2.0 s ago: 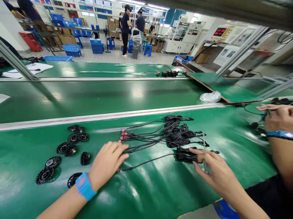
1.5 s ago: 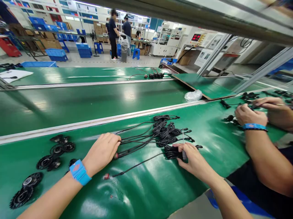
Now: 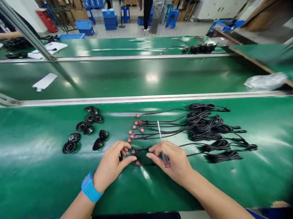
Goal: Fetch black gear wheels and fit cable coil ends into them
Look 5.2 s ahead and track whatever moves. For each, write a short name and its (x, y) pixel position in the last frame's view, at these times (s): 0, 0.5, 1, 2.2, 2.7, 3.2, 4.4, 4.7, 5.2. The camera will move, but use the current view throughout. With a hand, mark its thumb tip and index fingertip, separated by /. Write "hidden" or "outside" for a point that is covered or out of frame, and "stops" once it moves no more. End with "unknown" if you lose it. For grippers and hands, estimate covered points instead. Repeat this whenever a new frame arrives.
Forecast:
screwdriver with translucent handle: (163, 148) (162, 156) (165, 158) (175, 151) (180, 151) (152, 170) (164, 163) (168, 161) (165, 163)
black cable with red coil end: (138, 163) (145, 157) (149, 158) (163, 156) (163, 154) (138, 165) (143, 162) (143, 160) (143, 159)
black gear wheel: (98, 145) (98, 145) (98, 145) (98, 145) (134, 164) (141, 167) (144, 166) stops
left hand: (135, 159)/(132, 151) (143, 166)/(144, 161) (144, 164)/(147, 166) (111, 143)/(104, 130) (132, 167)/(134, 151) (137, 178)/(142, 152) (142, 173)/(148, 169) (142, 168)/(148, 167) (141, 167)/(147, 165)
right hand: (149, 155)/(157, 158) (149, 167)/(146, 154) (154, 163)/(152, 161) (165, 153)/(162, 157) (167, 151)/(164, 153) (152, 169)/(143, 165) unknown

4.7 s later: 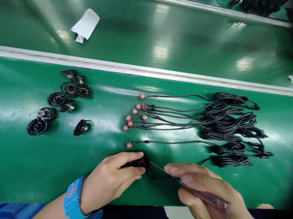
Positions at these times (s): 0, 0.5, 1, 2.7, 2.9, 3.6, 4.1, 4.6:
screwdriver with translucent handle: (188, 186) (175, 176) hidden (188, 178) (220, 162) (198, 139) (192, 141) (192, 140)
black cable with red coil end: (129, 145) (129, 145) (129, 145) (156, 163) (198, 159) (143, 143) (141, 146) (142, 147)
black gear wheel: (140, 162) (140, 162) (142, 166) (141, 169) stops
black gear wheel: (81, 128) (81, 128) (81, 128) (81, 128) (81, 128) (136, 144) (139, 145) (141, 147)
left hand: (138, 173)/(147, 171) (137, 170)/(146, 168) (138, 172)/(134, 172) (118, 153)/(114, 140) (97, 138)/(84, 117) (134, 150)/(137, 154) (134, 155)/(139, 138) (136, 156)/(144, 141)
right hand: (180, 193)/(185, 179) (168, 187)/(173, 172) unknown

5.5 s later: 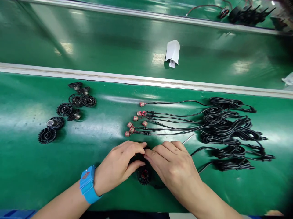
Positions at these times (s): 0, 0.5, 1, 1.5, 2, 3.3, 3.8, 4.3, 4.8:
screwdriver with translucent handle: (184, 142) (181, 143) (180, 152) (173, 152) (171, 156) (185, 139) (180, 162) (177, 166) (187, 142)
black cable with red coil end: (145, 155) (144, 154) (144, 149) (144, 149) (146, 151) (140, 164) stops
black cable with red coil end: (132, 130) (132, 130) (132, 130) (132, 130) (132, 130) (139, 145) (144, 159) (142, 157) (140, 158)
black gear wheel: (141, 157) (142, 154) (143, 149) (143, 149) (145, 151) (141, 166) stops
left hand: (142, 161)/(145, 154) (140, 160)/(146, 151) (140, 159)/(144, 155) (137, 158)/(143, 154) (142, 161)/(143, 155) (127, 140)/(129, 130) (144, 164)/(145, 155) (142, 163)/(144, 154) (139, 155)/(142, 156)
right hand: (151, 153)/(146, 153) (153, 161)/(146, 156) (177, 155)/(185, 153) (168, 154)/(176, 153) (168, 156)/(172, 157) (151, 152)/(149, 150) (154, 164)/(152, 155) (153, 160)/(152, 161) (150, 162)/(146, 154)

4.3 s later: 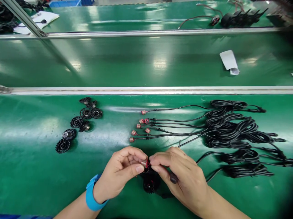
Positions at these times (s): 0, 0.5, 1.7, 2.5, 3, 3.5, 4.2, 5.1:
screwdriver with translucent handle: (175, 170) (184, 147) (207, 151) (180, 146) (175, 145) (168, 147) hidden (175, 138)
black cable with red coil end: (146, 163) (144, 164) (193, 148) (142, 152) (143, 150) (144, 149) (144, 156) (145, 177)
black cable with red coil end: (132, 140) (132, 140) (132, 140) (132, 140) (132, 140) (132, 140) (132, 140) (141, 157)
black gear wheel: (85, 127) (85, 127) (103, 130) (142, 152) (142, 150) (143, 149) (143, 156) (145, 177)
left hand: (145, 168)/(145, 160) (141, 160)/(144, 162) (106, 139)/(101, 134) (139, 160)/(144, 144) (141, 158)/(146, 152) (141, 155)/(147, 149) (144, 165)/(143, 157) (142, 161)/(138, 155)
right hand: (154, 165)/(152, 166) (151, 167)/(146, 159) (194, 147)/(191, 152) (147, 154)/(142, 150) (192, 153)/(176, 148) (170, 152)/(171, 145) unknown

